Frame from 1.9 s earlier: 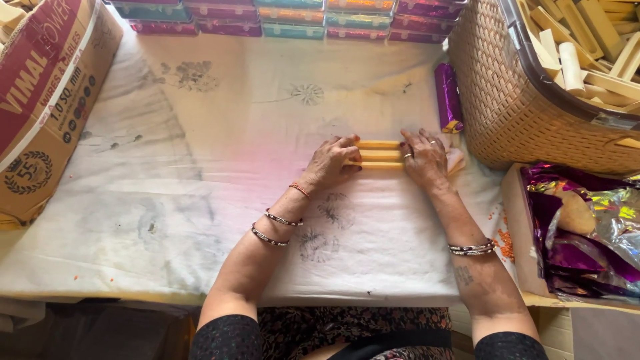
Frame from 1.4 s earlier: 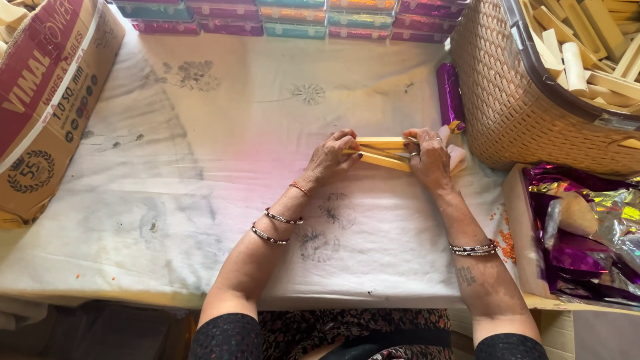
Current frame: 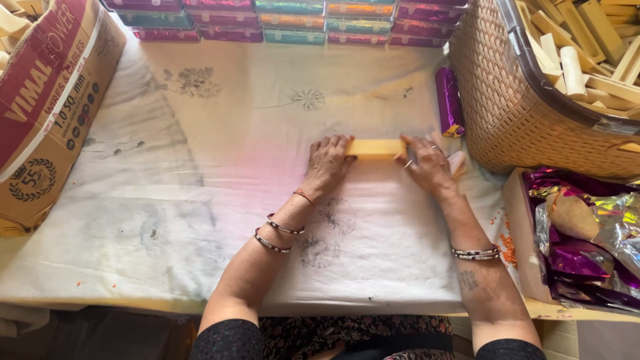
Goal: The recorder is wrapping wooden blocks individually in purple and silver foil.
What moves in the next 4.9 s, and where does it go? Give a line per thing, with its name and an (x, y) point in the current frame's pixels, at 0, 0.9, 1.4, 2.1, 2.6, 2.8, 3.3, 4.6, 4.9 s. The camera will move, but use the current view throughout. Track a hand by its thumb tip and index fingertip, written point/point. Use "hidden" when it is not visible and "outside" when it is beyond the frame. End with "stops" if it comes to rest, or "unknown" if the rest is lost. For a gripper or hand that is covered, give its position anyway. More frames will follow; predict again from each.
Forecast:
left hand: (356, 161)/(354, 139) (359, 155)/(358, 132) (358, 160)/(356, 135) (372, 164)/(369, 163) (368, 155)/(368, 138) (368, 158)/(369, 140) (369, 160)/(370, 145) (371, 164)/(374, 150) (371, 164)/(376, 151)
right hand: (395, 161)/(403, 137) (396, 154)/(396, 131) (391, 159)/(394, 132) (351, 190)/(352, 188) (388, 152)/(389, 147) (439, 187)/(425, 176) (497, 239)/(505, 235) outside outside

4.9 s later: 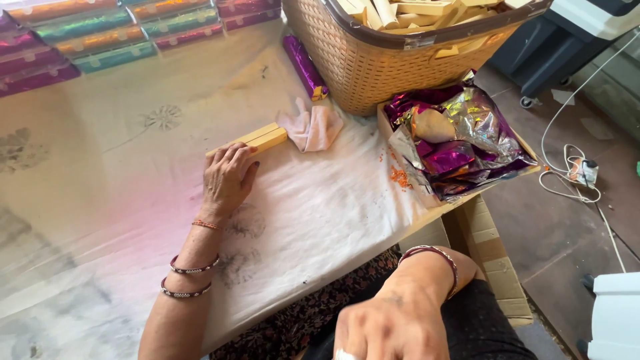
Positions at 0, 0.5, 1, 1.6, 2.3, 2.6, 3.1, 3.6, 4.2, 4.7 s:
purple and silver foil sheet: hidden hidden hidden hidden hidden (437, 157) (437, 157) (447, 157) (441, 155) (380, 148)
smooth tan stone: (433, 126) (433, 126) (433, 126) (433, 126) (431, 123) (426, 120) (430, 118) (434, 112) (439, 108) (431, 115)
left hand: (255, 163)/(253, 148) (253, 164)/(250, 149) (253, 164)/(251, 150) (253, 164)/(251, 150) (255, 163)/(253, 148) (358, 151)/(364, 136) (407, 143)/(404, 137) (438, 156)/(444, 143) (429, 144)/(426, 142) (350, 132)/(354, 122)
right hand: outside/(414, 345) (442, 96)/(445, 95) (458, 111)/(458, 104) (457, 97)/(459, 91) (424, 142)/(428, 107) (417, 139)/(427, 110) (413, 132)/(431, 108) (418, 120)/(441, 97) (423, 115)/(448, 95) (428, 120)/(438, 101)

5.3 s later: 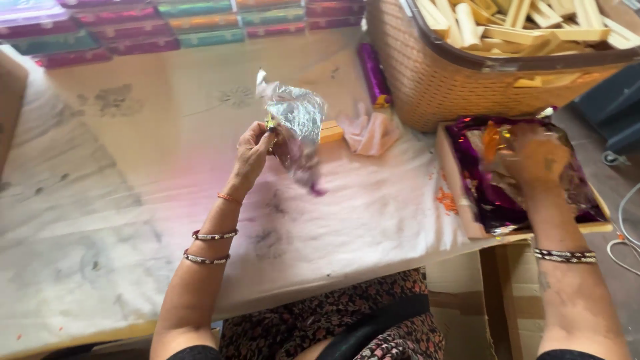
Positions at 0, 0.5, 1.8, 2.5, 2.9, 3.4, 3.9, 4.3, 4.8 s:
bundle of pale wooden blocks: (318, 134) (318, 134) (332, 123) (334, 116) stops
purple and silver foil sheet: (295, 125) (271, 150) (265, 160) (272, 154) (306, 173) (320, 151) (299, 139) (295, 110) (268, 141)
smooth tan stone: (520, 150) (481, 159) stops
left hand: (274, 132)/(275, 135) (251, 141)/(249, 138) (237, 131)/(237, 137) (262, 141)/(255, 139) (214, 128)/(228, 119) (315, 177)/(290, 131) (253, 139)/(234, 132) (246, 130)/(230, 127) (224, 130)/(235, 121)
right hand: (502, 154)/(518, 136) (427, 129)/(426, 126) (327, 133)/(334, 111) (286, 151)/(290, 123) (315, 131)/(315, 125) (330, 129)/(328, 117) (330, 121)/(331, 118) (328, 120)/(331, 116) (301, 143)/(299, 143)

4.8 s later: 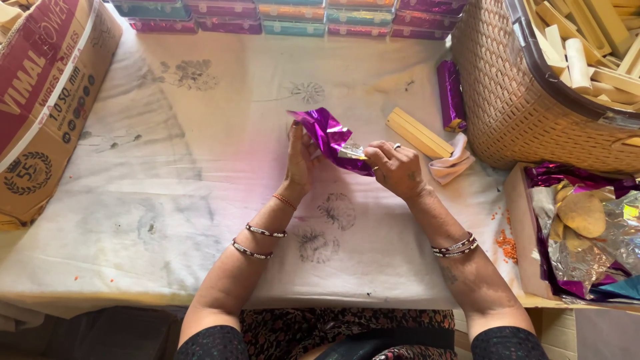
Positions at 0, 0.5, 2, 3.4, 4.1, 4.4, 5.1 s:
purple and silver foil sheet: (335, 142) (336, 133) (352, 142) (343, 145) (336, 146) (338, 155) (345, 145)
left hand: (298, 124)/(304, 115) (310, 140)/(306, 117) (348, 173)/(356, 161) (352, 179)/(353, 156) (382, 165)/(387, 139) (357, 140)/(354, 118) (349, 138)/(346, 112)
right hand: (371, 152)/(370, 151) (372, 144)/(378, 148) (380, 143)/(392, 124) (371, 148)/(368, 140) (349, 186)/(348, 152) (346, 181)/(348, 150) (361, 173)/(348, 148)

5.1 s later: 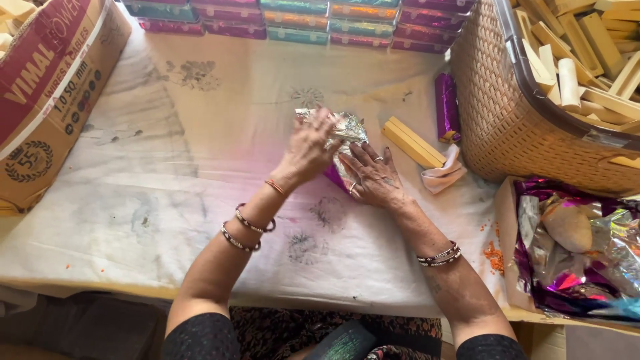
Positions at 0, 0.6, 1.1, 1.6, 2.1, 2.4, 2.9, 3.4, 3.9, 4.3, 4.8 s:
bundle of pale wooden blocks: (414, 143) (414, 143) (408, 125) (404, 128) (334, 164) (335, 162) (327, 173) (336, 176) (347, 164) (341, 164) (334, 165)
purple and silver foil sheet: (338, 148) (339, 150) (341, 144) (340, 161) (340, 146) (341, 150) (337, 160) (342, 145) (349, 155) (346, 154) (340, 151)
left hand: (342, 141)/(340, 115) (344, 186)/(348, 161) (344, 180)/(346, 158) (342, 185)/(344, 160) (344, 190)/(334, 136) (319, 167)/(329, 141) (328, 147)/(333, 143) (332, 195)/(331, 176) (328, 172)/(330, 164) (330, 159)/(329, 150) (323, 150)/(321, 143)
right hand: (353, 177)/(342, 152) (371, 155)/(378, 131) (398, 143)/(420, 128) (397, 138)/(422, 127) (346, 173)/(349, 149) (350, 175)/(349, 148) (343, 179)/(338, 156) (352, 162)/(348, 153) (352, 186)/(355, 156) (369, 171)/(357, 155) (364, 161)/(362, 153)

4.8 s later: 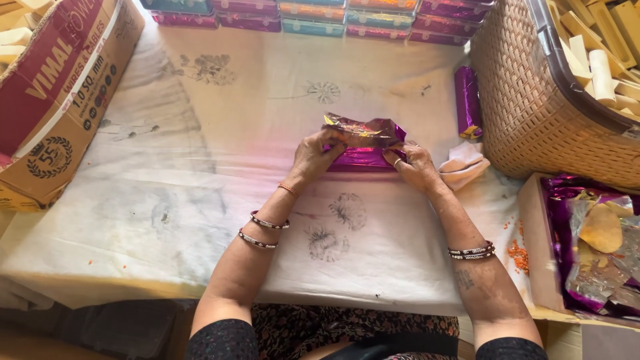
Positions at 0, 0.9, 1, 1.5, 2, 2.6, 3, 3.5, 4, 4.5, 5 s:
left hand: (346, 144)/(344, 137) (362, 165)/(366, 153) (357, 164)/(368, 145) (347, 168)/(358, 153) (349, 161)/(358, 148) (348, 158)/(343, 145) (336, 159)/(339, 142) (335, 150)/(333, 150) (339, 157)/(339, 150) (337, 150)/(337, 148) (335, 152)/(342, 151)
right hand: (387, 155)/(384, 147) (386, 155)/(384, 149) (386, 156)/(383, 150) (418, 137)/(421, 142) (381, 160)/(377, 148) (387, 149)/(386, 144) (387, 164)/(388, 146) (391, 154)/(392, 151) (384, 164)/(390, 150) (386, 157)/(389, 150) (388, 154)/(389, 149)

